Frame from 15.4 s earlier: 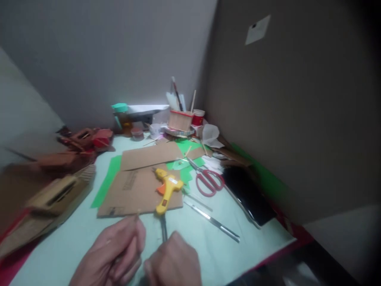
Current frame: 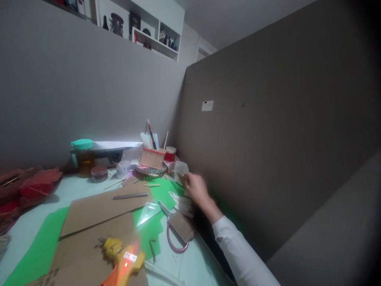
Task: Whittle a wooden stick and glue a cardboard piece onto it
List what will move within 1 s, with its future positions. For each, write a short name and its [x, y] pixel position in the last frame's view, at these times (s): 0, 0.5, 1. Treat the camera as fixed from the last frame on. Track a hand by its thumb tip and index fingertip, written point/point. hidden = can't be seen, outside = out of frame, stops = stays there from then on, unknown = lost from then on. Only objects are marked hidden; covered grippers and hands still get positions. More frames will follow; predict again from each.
long wooden stick: hidden [176, 188] [95, 268]
small pointed cardboard piece: [182, 180] [178, 195] outside
right hand: [181, 181]/[183, 179] [179, 189]/[176, 192] [121, 274]/[108, 269]

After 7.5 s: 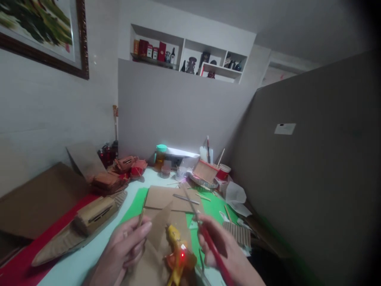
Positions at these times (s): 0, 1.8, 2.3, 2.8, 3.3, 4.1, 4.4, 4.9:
red-handled scissors: [205, 232] hidden hidden [185, 282] outside [215, 254] [201, 262] [228, 225]
short whittled wooden stick: [141, 218] [152, 231] [156, 239] [157, 241] [165, 246] [157, 231] [174, 252] [149, 234]
small pointed cardboard piece: [158, 226] [170, 237] [173, 245] [174, 247] [178, 258] [181, 259] [182, 259] [172, 250]
left hand: [154, 219]/[152, 226] [165, 237]/[164, 246] [176, 243]/[171, 256] [176, 249]/[167, 267] [181, 252]/[171, 272] [167, 233]/[157, 250] [184, 254]/[174, 268] [155, 239]/[144, 250]

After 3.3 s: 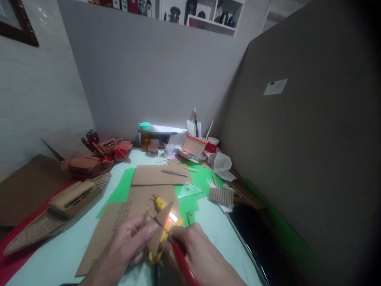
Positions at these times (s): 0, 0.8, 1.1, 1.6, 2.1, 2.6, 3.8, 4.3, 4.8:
red-handled scissors: [176, 249] [196, 216] [181, 225] [212, 190] [206, 196] [176, 210] [156, 234] [150, 230] [153, 237]
short whittled wooden stick: [146, 217] [138, 205] [156, 221] [132, 208] [135, 209] [111, 197] [129, 217] [115, 206] [119, 208]
small pointed cardboard piece: [160, 225] [163, 225] [164, 225] [152, 220] [139, 214] [125, 208] [138, 221] [128, 205] [132, 207]
left hand: [160, 220]/[154, 236] [148, 206]/[141, 221] [165, 220]/[157, 233] [139, 212]/[128, 223] [142, 214]/[137, 221] [127, 197]/[129, 196] [141, 217]/[145, 214] [130, 209]/[129, 219] [135, 209]/[132, 222]
right hand: [166, 243]/[177, 262] [181, 214]/[184, 219] [163, 231]/[169, 223] [212, 195]/[210, 190] [207, 199]/[206, 199] [156, 217]/[163, 208] [135, 246]/[147, 236] [127, 259]/[142, 239] [133, 252]/[145, 245]

